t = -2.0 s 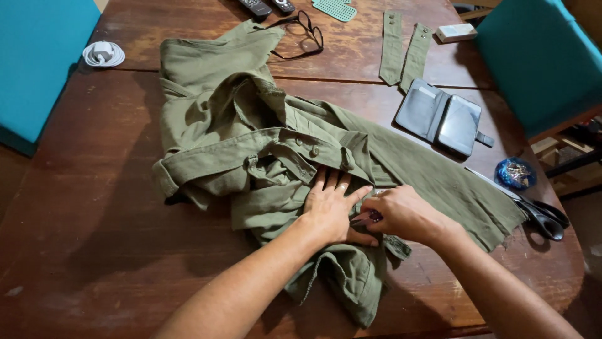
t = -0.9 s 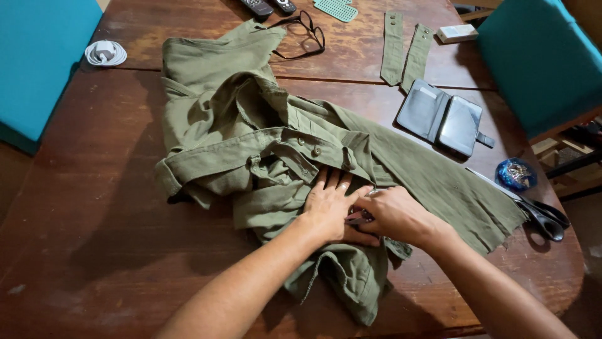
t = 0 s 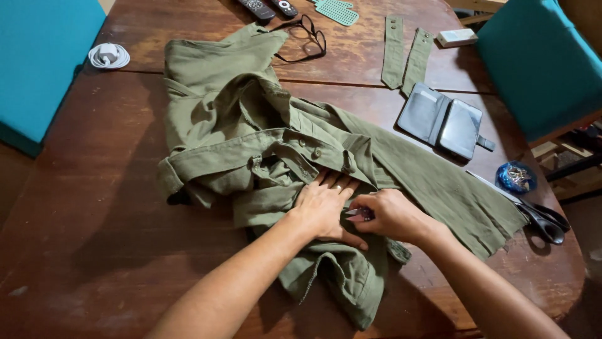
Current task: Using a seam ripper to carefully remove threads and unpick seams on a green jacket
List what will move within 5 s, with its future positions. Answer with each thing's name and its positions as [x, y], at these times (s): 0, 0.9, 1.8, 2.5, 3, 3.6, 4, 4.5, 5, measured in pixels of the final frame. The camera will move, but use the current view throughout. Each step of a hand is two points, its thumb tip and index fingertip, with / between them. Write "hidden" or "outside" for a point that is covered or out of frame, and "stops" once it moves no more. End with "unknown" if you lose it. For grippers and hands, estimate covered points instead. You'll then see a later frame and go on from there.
blue-handled thread snips (seam ripper): [361, 214] [367, 209] [372, 209] [384, 203] [370, 209] [373, 207] [383, 203] [372, 202] [371, 194]
right hand: [356, 228]/[355, 211] [361, 223]/[370, 209] [364, 223]/[370, 207] [372, 218]/[378, 201] [363, 223]/[368, 206] [363, 223]/[370, 204] [370, 218]/[375, 202] [363, 215]/[363, 196] [363, 208]/[372, 200]

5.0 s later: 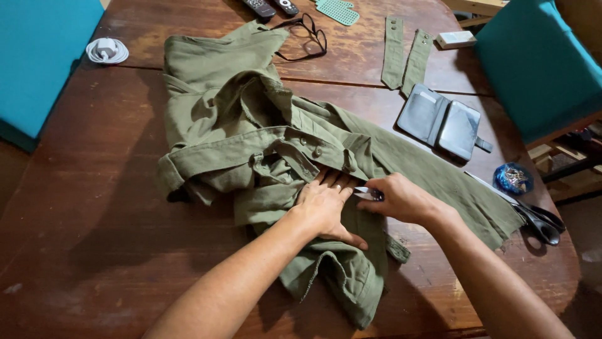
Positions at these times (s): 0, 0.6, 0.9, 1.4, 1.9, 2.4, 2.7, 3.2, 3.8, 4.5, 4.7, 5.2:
blue-handled thread snips (seam ripper): [372, 194] [366, 197] [366, 195] [373, 199] [379, 200] [388, 199] [376, 201] [381, 194] hidden hidden hidden [385, 218]
right hand: [363, 207]/[372, 200] [356, 212]/[367, 200] [357, 208]/[367, 200] [362, 212]/[368, 200] [370, 214]/[373, 198] [377, 211]/[383, 197] [365, 213]/[372, 203] [369, 209]/[377, 192] [371, 222]/[379, 218] [369, 221]/[381, 222] [370, 222]/[381, 221] [377, 221]/[385, 217]

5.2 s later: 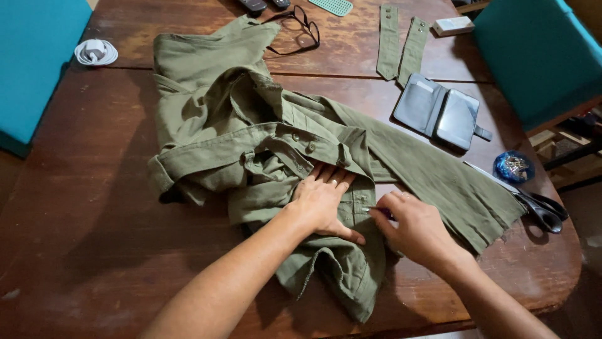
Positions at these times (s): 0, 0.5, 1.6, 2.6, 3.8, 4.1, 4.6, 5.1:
blue-handled thread snips (seam ripper): [382, 212] [394, 245] [391, 250] [393, 248] [392, 247] [391, 254] [390, 251] [378, 207]
right hand: [374, 215]/[382, 211] [367, 220]/[371, 227] [369, 221]/[372, 228] [369, 221]/[374, 229] [367, 221]/[371, 227] [368, 224]/[371, 229] [365, 222]/[371, 227] [365, 217]/[367, 200]

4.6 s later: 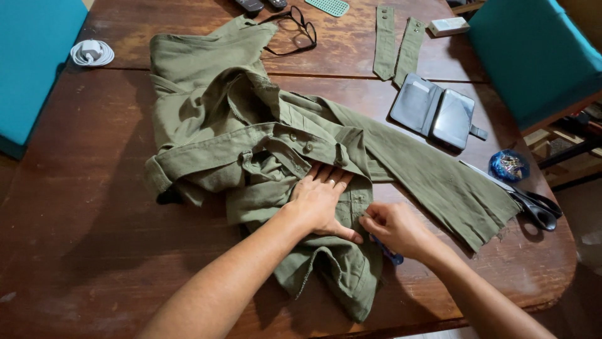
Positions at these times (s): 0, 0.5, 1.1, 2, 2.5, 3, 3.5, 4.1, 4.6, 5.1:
blue-handled thread snips (seam ripper): [388, 250] [375, 206] [370, 207] [387, 218] [386, 217] [393, 214] [384, 214] [394, 205] [385, 209] [378, 209]
right hand: [363, 221]/[368, 226] [363, 216]/[365, 198] [360, 224]/[370, 208] [378, 226]/[371, 215] [379, 229]/[373, 215] [381, 225]/[384, 214] [371, 223]/[379, 212] [385, 221]/[392, 205] [377, 223]/[381, 210] [372, 223]/[382, 212]

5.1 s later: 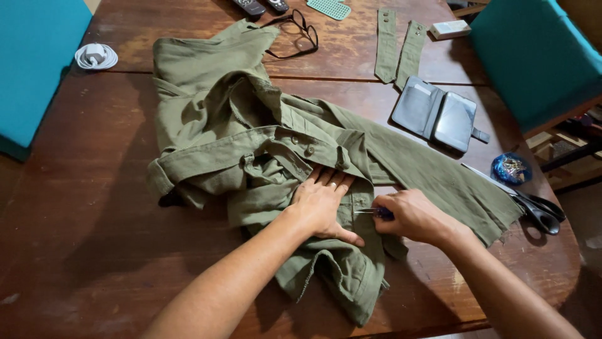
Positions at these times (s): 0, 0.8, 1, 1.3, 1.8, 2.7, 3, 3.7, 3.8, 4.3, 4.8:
blue-handled thread snips (seam ripper): [380, 212] [389, 202] [390, 200] [384, 197] [386, 197] [396, 192] [407, 221] [397, 223] [405, 215] [409, 216] [418, 209]
right hand: [373, 226]/[383, 215] [379, 216]/[386, 203] [375, 213]/[388, 199] [366, 212]/[376, 192] [375, 211]/[376, 200] [385, 204]/[384, 195] [393, 234]/[395, 228] [387, 238]/[388, 224] [393, 230]/[394, 219] [396, 232]/[397, 223] [404, 222]/[405, 209]

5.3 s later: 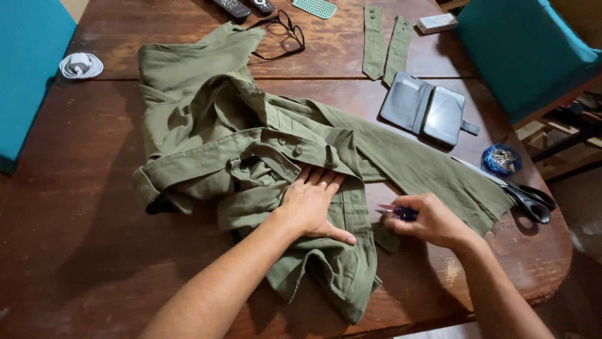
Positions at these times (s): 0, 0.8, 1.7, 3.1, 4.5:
olive green jacket: [252, 167] [252, 166] [258, 178] [258, 178] [293, 114]
blue-handled thread snips (seam ripper): [402, 213] [417, 220] outside hidden hidden
left hand: [350, 241]/[337, 180] [357, 245]/[342, 176] [353, 248]/[345, 219] [292, 260]/[286, 225] outside
right hand: [387, 229]/[388, 220] [404, 234]/[406, 223] outside/[537, 311] [542, 320]/[529, 301] [403, 282]/[393, 249]

